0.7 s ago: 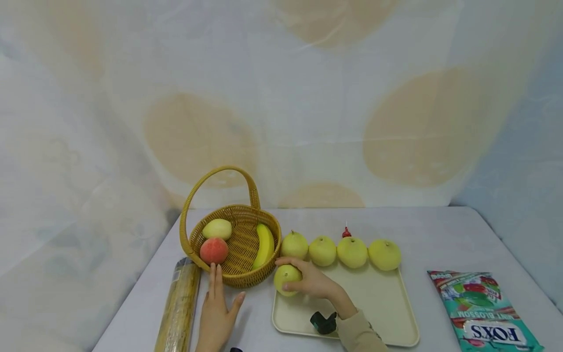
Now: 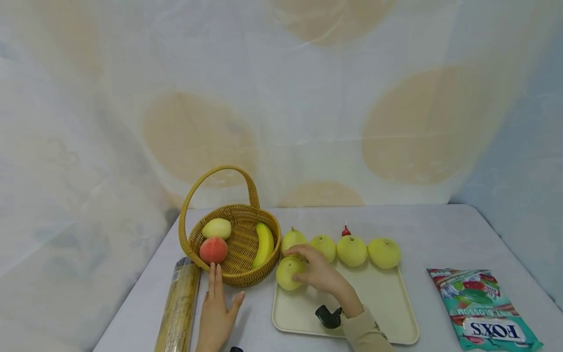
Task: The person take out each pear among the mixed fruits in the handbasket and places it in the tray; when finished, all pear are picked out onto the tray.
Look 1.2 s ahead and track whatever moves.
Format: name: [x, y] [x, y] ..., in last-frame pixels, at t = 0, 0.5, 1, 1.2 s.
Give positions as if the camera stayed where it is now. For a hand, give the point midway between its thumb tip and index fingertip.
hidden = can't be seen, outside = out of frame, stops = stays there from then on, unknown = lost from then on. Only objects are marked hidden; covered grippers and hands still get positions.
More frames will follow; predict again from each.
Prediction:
right hand: [290, 265] [279, 252] [254, 239] [248, 235]

